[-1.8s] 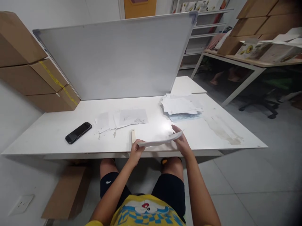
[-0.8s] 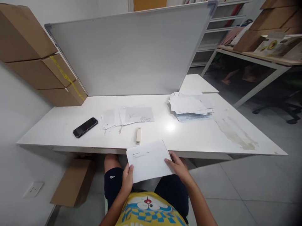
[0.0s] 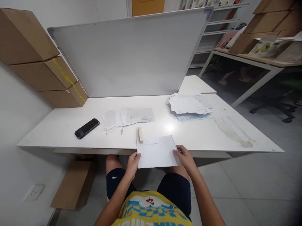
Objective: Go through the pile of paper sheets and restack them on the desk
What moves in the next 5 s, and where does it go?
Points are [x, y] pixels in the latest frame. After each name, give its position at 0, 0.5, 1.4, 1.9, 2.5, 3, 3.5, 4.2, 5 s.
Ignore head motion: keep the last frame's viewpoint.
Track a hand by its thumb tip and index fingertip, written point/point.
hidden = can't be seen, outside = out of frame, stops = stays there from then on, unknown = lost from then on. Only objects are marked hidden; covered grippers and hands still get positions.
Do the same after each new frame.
white sheets with printed text: [157, 152] [164, 152] [171, 157] [184, 102] [186, 106] stops
white sheets with pencil drawing: [140, 116] [140, 116] [140, 116] [140, 116] [137, 116] [183, 148] [171, 150] [173, 150] [177, 135]
left hand: [141, 153]/[141, 158] [145, 153]/[145, 156] [163, 162]/[165, 168] [132, 124]/[129, 118] [139, 129]/[137, 124] [163, 157]/[165, 153] [151, 157]/[156, 148] [157, 172]/[158, 164] [153, 145]/[154, 141]
right hand: [174, 149]/[175, 147] [144, 147]/[137, 142] [174, 173]/[166, 164] [185, 111]/[183, 105] [170, 126]/[166, 121] [200, 149]/[190, 144] unknown

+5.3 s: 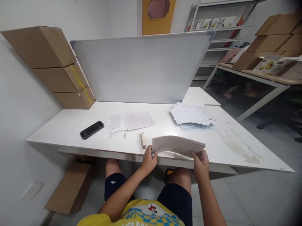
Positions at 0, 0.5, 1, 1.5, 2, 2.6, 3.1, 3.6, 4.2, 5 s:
white sheets with pencil drawing: [178, 146] [156, 164] [160, 154] [167, 153] [169, 155] [189, 149] [192, 114] stops
blank white sheets: [139, 121] [139, 121] [139, 121] [139, 121] [139, 121] [139, 121] [139, 121] [142, 120] [143, 123] [152, 124]
left hand: [155, 152]/[155, 148] [142, 167]/[142, 165] [149, 160]/[148, 160] [150, 164]/[149, 164] [150, 163]/[149, 163] [145, 145]/[145, 140] [133, 129]/[134, 126] [131, 131]/[135, 126] [132, 131]/[131, 121] [138, 125]/[138, 124]
right hand: [191, 151]/[191, 149] [174, 163]/[173, 154] [169, 151]/[167, 142] [148, 149]/[142, 144] [149, 153]/[143, 147] [202, 165]/[199, 153] [192, 125]/[188, 120] unknown

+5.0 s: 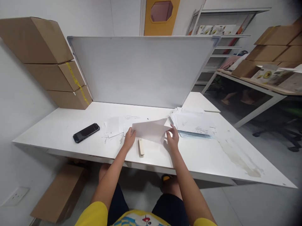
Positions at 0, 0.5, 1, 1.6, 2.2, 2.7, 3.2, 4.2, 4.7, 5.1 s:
blank white sheets: [151, 131] [152, 130] [161, 162] [161, 167] [163, 164] [180, 142] [195, 123] stops
white sheets with black mark: [134, 121] [134, 121] [134, 121] [134, 121] [134, 121] [134, 121] [134, 121] [136, 129] [138, 130] [145, 125]
left hand: [136, 130]/[136, 130] [137, 133]/[138, 130] [138, 134]/[141, 135] [148, 148]/[151, 144] [147, 150]/[151, 146] [148, 155]/[150, 144] [148, 155]/[150, 146] [130, 134]/[126, 128] [133, 127]/[130, 124] [133, 129]/[133, 127]
right hand: [168, 132]/[171, 125] [164, 132]/[162, 131] [170, 169]/[167, 165] [179, 171]/[176, 167] [180, 166]/[177, 162] unknown

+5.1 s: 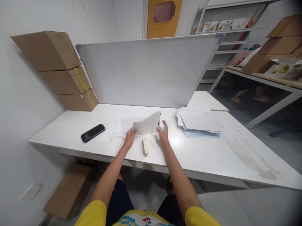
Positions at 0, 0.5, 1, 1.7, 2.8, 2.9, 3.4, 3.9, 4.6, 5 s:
white sheets with black mark: [147, 124] [148, 127] [161, 129] [165, 165] hidden hidden [195, 122] stops
white sheets with dark corner: hidden [133, 124] [133, 124] [133, 124] [133, 124] [133, 124] [133, 124] [144, 133] [145, 130] [148, 130]
left hand: [136, 129]/[136, 127] [133, 131]/[134, 129] [128, 128]/[137, 131] [149, 147]/[153, 141] [148, 145]/[150, 139] [148, 145]/[150, 138] [137, 137]/[133, 130] [138, 138]/[140, 138] [136, 136]/[137, 131] [134, 136]/[139, 134]
right hand: [157, 128]/[162, 121] [159, 129]/[159, 127] [166, 143]/[165, 139] [187, 171]/[185, 160] unknown

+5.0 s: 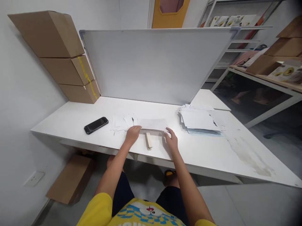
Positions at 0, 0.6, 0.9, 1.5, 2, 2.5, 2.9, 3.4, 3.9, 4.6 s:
white sheets with dark corner: [153, 125] [156, 124] [157, 127] [155, 127] [159, 123] [160, 131] [162, 136] [158, 124] [168, 123] [171, 159]
left hand: [138, 130]/[142, 128] [141, 131]/[145, 130] [141, 132]/[145, 131] [138, 130]/[142, 128] [140, 132]/[144, 123] [144, 133]/[142, 121] [142, 130]/[144, 131] stops
right hand: [166, 134]/[165, 128] [167, 133]/[167, 126] [173, 132]/[171, 128] [167, 131]/[166, 131] [170, 133]/[168, 132] [173, 134]/[171, 134] [171, 133]/[170, 131] [171, 134]/[171, 131] [178, 133]/[178, 130] [191, 167]/[190, 159]

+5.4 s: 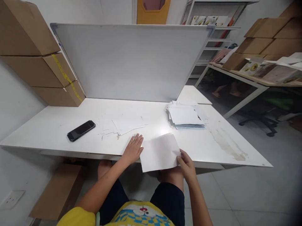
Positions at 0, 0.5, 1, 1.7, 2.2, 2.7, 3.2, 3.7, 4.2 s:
white sheets with dark corner: [159, 153] [174, 133] [187, 117] stops
white sheets with curled edge: [130, 125] [130, 125] [130, 125] [130, 125] [132, 126] [148, 129] [149, 130] [142, 125] [151, 125]
left hand: [143, 147]/[145, 138] [143, 147]/[139, 134] [144, 147]/[139, 134] [142, 145]/[140, 135] [126, 135]/[126, 131] [129, 137]/[130, 132] [129, 137]/[130, 132] [129, 137]/[130, 130] [130, 137]/[129, 128]

